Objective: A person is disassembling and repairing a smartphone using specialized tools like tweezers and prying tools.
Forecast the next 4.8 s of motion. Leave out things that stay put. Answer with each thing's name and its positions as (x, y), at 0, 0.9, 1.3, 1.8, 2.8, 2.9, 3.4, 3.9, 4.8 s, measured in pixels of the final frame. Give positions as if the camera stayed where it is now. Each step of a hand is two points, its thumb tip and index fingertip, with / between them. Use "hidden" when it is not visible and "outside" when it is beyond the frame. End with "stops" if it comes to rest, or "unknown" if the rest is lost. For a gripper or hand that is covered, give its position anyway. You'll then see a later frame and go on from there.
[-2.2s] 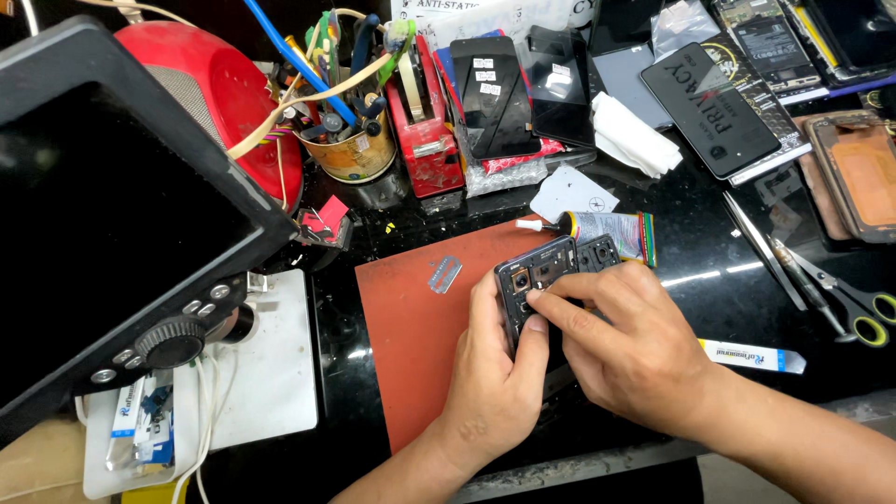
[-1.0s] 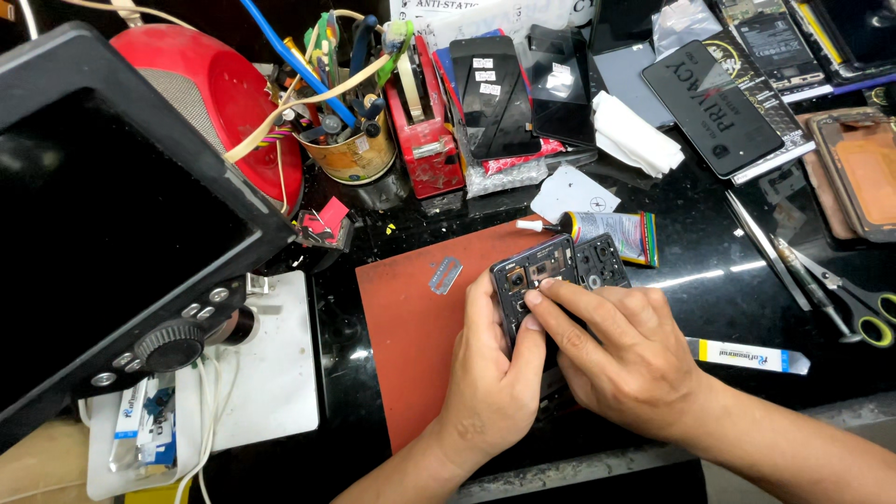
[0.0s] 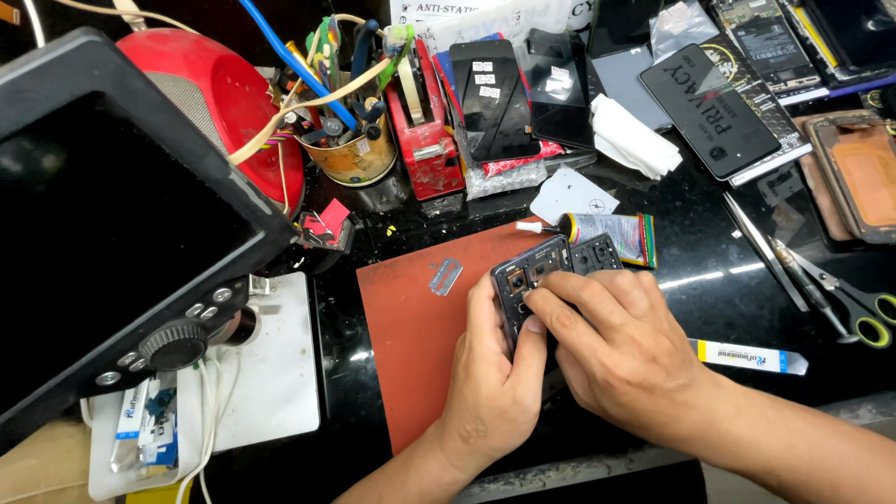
opened smartphone body: (542, 301) (546, 307) (547, 313) (540, 322) (535, 316) (534, 316) (535, 317) (535, 316) (530, 322)
left hand: (538, 316)/(520, 269) (535, 316)/(520, 262) (538, 318)/(523, 264) (524, 304)/(507, 260) (521, 303)/(506, 252) stops
right hand: (569, 315)/(531, 298) (578, 308)/(536, 297) (564, 301)/(531, 289) (730, 213)/(725, 202) (667, 268)/(668, 264) (638, 270)/(641, 265) (586, 280)/(592, 253) (574, 278)/(571, 273) (514, 279)/(505, 277)

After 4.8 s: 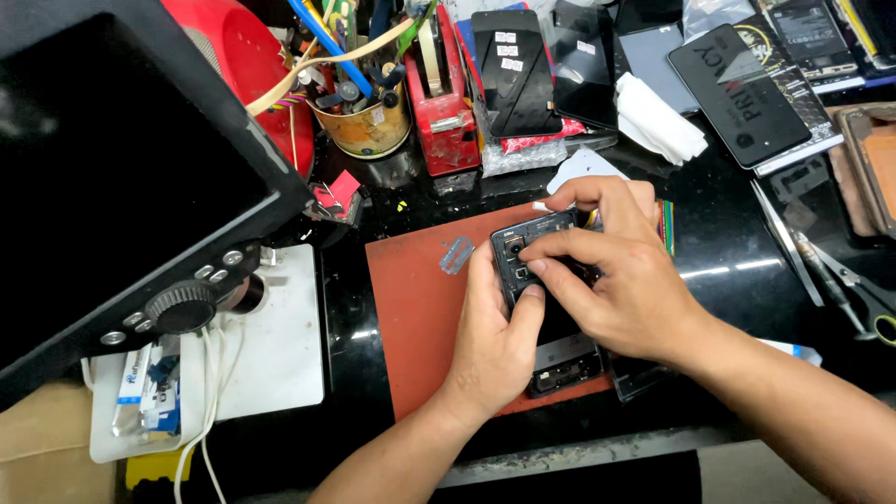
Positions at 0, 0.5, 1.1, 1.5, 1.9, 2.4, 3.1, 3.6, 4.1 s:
small dark-handled brush: (829, 283) (829, 283) (829, 283) (829, 283) (829, 283) (829, 283) (829, 283) (829, 283) (826, 262)
left hand: (535, 286)/(525, 231) (535, 287)/(523, 232) (534, 287)/(522, 234) (533, 293)/(522, 235) (535, 292)/(524, 233) (535, 290)/(523, 236) (537, 289)/(520, 236) (527, 283)/(504, 237) (525, 285)/(498, 237)
right hand: (533, 259)/(525, 256) (536, 260)/(523, 255) (536, 256)/(532, 257) (546, 265)/(528, 269) (564, 271)/(530, 269) (570, 272)/(535, 270) (731, 233)/(718, 218) (882, 276)/(879, 261) (837, 285)/(837, 242)

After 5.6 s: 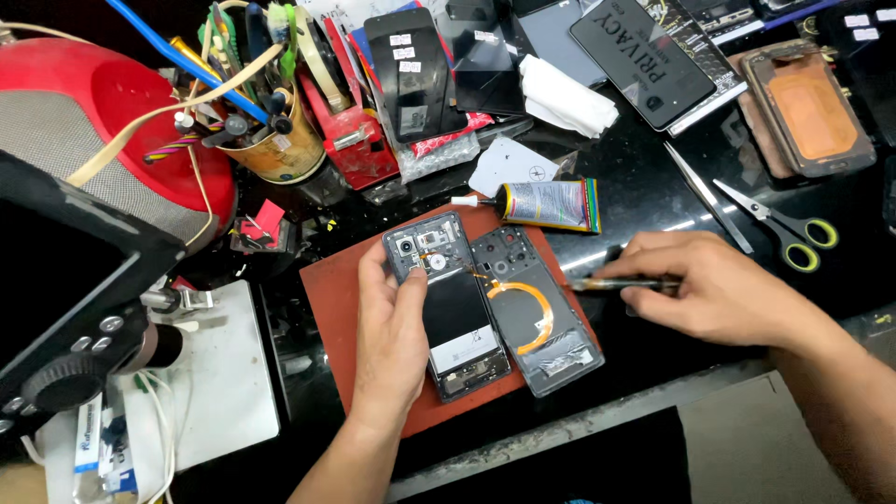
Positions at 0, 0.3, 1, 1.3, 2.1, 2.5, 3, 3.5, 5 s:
small dark-handled brush: (630, 284) (645, 273) (515, 278) (513, 285) (507, 285) (502, 284) (470, 251) (467, 253) (431, 238)
left hand: (413, 271)/(408, 239) (415, 270)/(409, 242) (443, 276)/(456, 272) (444, 272)/(463, 270) (436, 268)/(458, 277) (418, 263)/(453, 254) (423, 296)/(376, 221) stops
right hand: (626, 294)/(594, 278) (643, 284)/(613, 265) (511, 289)/(490, 269) (514, 300)/(494, 276) (506, 294)/(487, 275) (508, 292)/(488, 274) (489, 258)/(464, 246) (475, 265)/(450, 252) (459, 242)/(450, 228)

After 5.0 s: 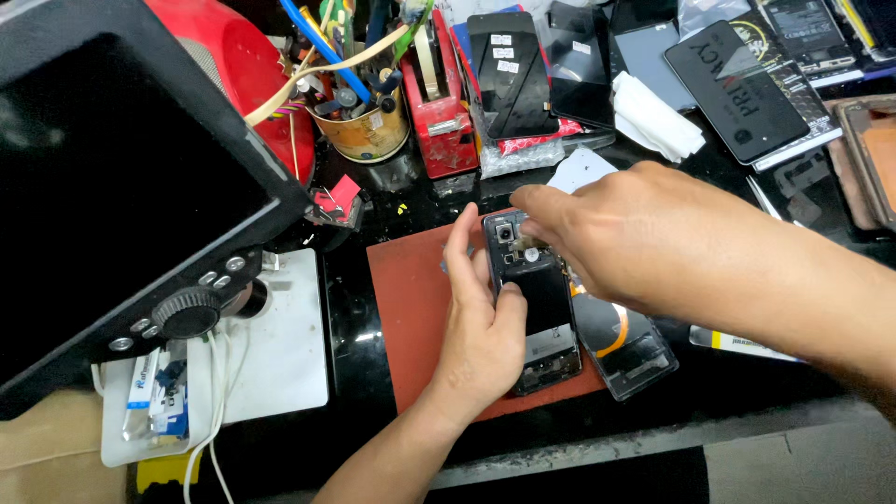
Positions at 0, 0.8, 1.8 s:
small dark-handled brush: (533, 232) (605, 193) hidden
left hand: (509, 294)/(472, 212) (506, 288)/(480, 220) (504, 277)/(475, 232)
right hand: (559, 240)/(553, 225) (619, 218)/(594, 181) (574, 207)/(581, 198)

